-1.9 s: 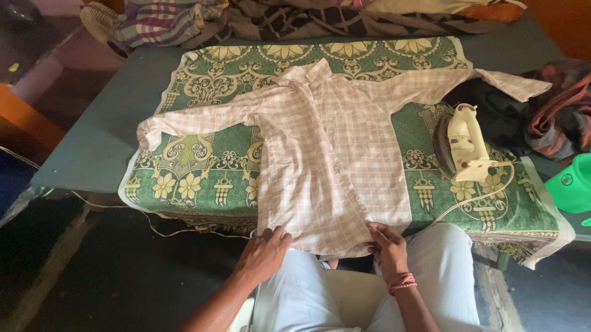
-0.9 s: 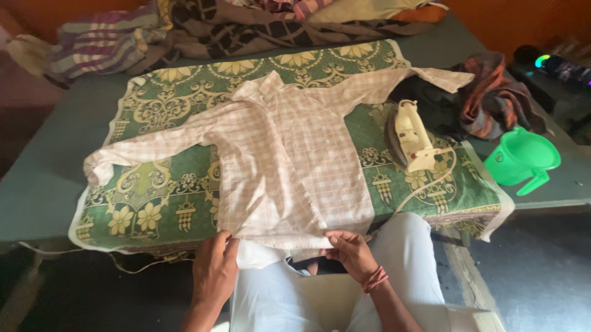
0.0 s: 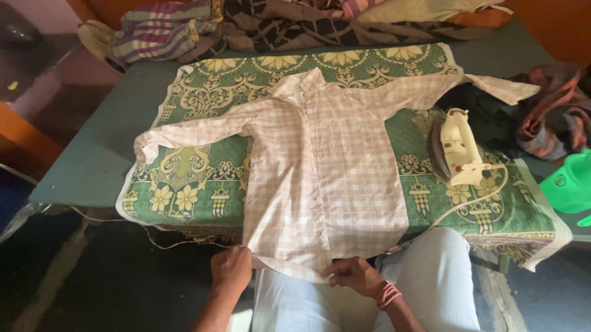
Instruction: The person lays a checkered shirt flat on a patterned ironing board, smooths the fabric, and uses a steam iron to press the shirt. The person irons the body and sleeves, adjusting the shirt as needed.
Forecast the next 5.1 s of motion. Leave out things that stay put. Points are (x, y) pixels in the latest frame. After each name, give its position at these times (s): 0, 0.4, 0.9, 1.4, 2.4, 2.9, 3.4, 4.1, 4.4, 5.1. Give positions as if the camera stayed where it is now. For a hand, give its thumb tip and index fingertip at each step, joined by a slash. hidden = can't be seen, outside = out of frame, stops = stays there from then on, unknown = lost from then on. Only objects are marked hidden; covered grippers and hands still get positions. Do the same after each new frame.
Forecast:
beige and white checkered shirt: (319, 171) (316, 168) (317, 168) (317, 168) (325, 156) (313, 147) (321, 156) (318, 162) (320, 163) (313, 161)
left hand: (243, 258)/(245, 259) (237, 247)/(237, 245) (265, 255)/(258, 248) (271, 249)/(262, 246) (298, 112)/(291, 98) (316, 98)/(307, 74) (275, 135)/(277, 129) (245, 196)/(242, 202) (252, 229)/(252, 224) (242, 247)/(250, 230)
right hand: (337, 281)/(325, 276) (330, 273)/(322, 259) (337, 255)/(332, 246) (335, 260)/(330, 252) unknown

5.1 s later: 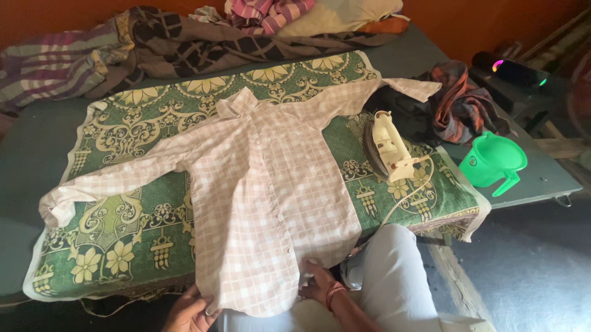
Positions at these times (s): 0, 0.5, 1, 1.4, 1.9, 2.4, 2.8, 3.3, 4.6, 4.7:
left hand: (206, 299)/(212, 277) (208, 304)/(211, 293) (205, 313)/(194, 301) outside/(224, 291) (233, 320)/(233, 289) (220, 306)/(225, 288) (220, 298)/(220, 292) (232, 300)/(240, 283) (216, 287)/(221, 272) (217, 287)/(221, 273)
right hand: (307, 262)/(306, 268) (327, 259)/(333, 255) (331, 271)/(332, 270) (326, 278)/(333, 264) (340, 257)/(355, 242) (345, 249)/(354, 245) (358, 256)/(360, 240) (370, 246)/(367, 236) (366, 245)/(360, 226) (367, 241)/(360, 229)

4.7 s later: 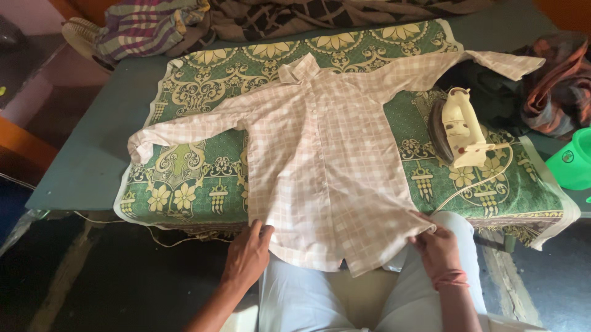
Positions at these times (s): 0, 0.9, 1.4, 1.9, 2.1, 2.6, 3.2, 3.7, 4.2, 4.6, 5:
left hand: (262, 240)/(267, 228) (262, 247)/(271, 233) (263, 246)/(273, 234) (262, 252)/(268, 233) (271, 244)/(284, 226) (291, 246)/(295, 239) (289, 225)/(284, 230) (309, 254)/(303, 250) (311, 266)/(307, 263) stops
right hand: (417, 226)/(411, 212) (409, 232)/(404, 214) (412, 228)/(409, 216) (410, 228)/(416, 205) (405, 233)/(408, 208) (417, 236)/(410, 213) (414, 239)/(417, 208) (467, 224)/(460, 207) (465, 226)/(470, 213) (412, 238)/(415, 220) (412, 230)/(442, 207)

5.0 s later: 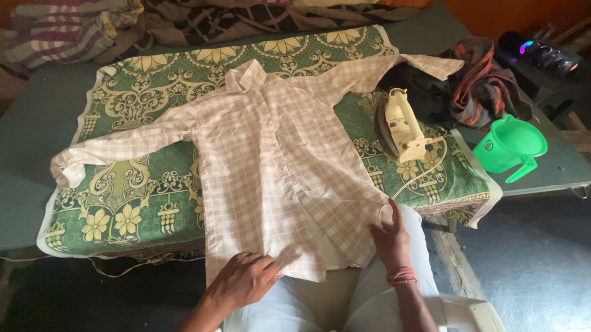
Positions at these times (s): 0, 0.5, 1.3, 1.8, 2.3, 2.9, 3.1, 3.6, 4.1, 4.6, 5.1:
beige and white checkered shirt: (278, 161) (276, 162) (277, 163) (277, 163) (279, 163) (277, 167) (277, 163) (280, 166) (279, 163) (278, 164) (289, 167)
left hand: (279, 277)/(274, 272) (280, 277)/(274, 272) (283, 277)/(274, 275) (284, 277)/(272, 277) (278, 279)/(267, 283) (273, 282)/(264, 285) (278, 286)/(266, 284) (281, 280)/(269, 281) (281, 278)/(266, 281) (279, 297)/(276, 277) (278, 291)/(284, 283)
right hand: (371, 226)/(394, 201) (410, 211)/(413, 197) (396, 218)/(404, 206) (367, 245)/(388, 209) (336, 261)/(334, 252) (313, 249)/(313, 234) (326, 244)/(325, 231) (379, 234)/(379, 225) (392, 239)/(399, 215) (414, 224)/(409, 215) (453, 227)/(439, 216)

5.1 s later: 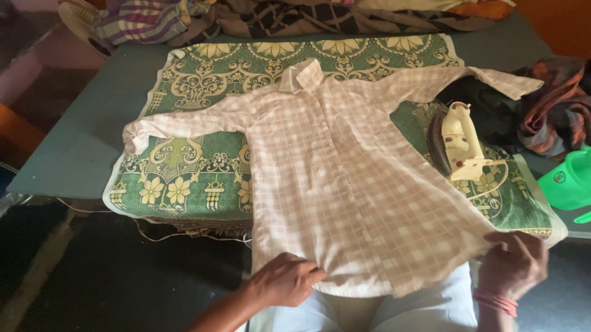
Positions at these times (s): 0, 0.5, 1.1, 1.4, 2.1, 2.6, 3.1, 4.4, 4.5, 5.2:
beige and white checkered shirt: (334, 164) (334, 166) (329, 164) (327, 157) (328, 147) (323, 135) (320, 132) (327, 126) (327, 124) (333, 153)
left hand: (308, 284)/(314, 278) (333, 316)/(327, 312) (321, 299)/(313, 290) (320, 291)/(308, 287) (224, 126)/(208, 125) (213, 126)/(198, 118) (212, 128)/(197, 119) (220, 100)/(217, 93) (219, 99)/(217, 93) (244, 168)/(235, 162)
right hand: (503, 255)/(490, 241) (490, 249)/(485, 243) (361, 225)/(363, 210) (356, 229)/(358, 222) (311, 145)/(309, 134) (290, 105)/(295, 91) (283, 109)/(291, 90) (300, 82)/(306, 81) (301, 82)/(306, 80) (307, 217)/(314, 180)

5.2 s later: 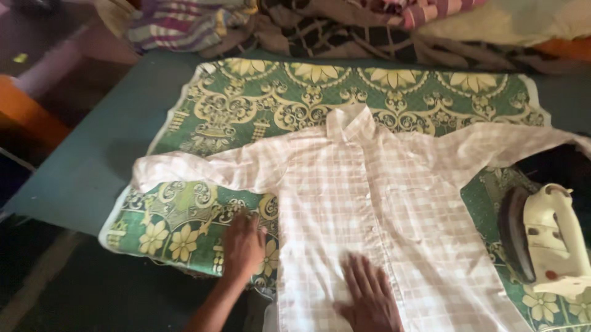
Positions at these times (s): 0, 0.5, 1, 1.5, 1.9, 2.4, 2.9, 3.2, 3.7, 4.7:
beige and white checkered shirt: (375, 226) (375, 239) (375, 249) (385, 261) (381, 264) (389, 272) (388, 268) (385, 269) (389, 273) (395, 288)
left hand: (263, 226)/(253, 216) (273, 273)/(274, 276) outside/(279, 313) outside outside outside outside outside outside outside
right hand: (333, 305)/(347, 259) outside/(353, 298) outside/(388, 330) outside outside outside outside outside outside outside

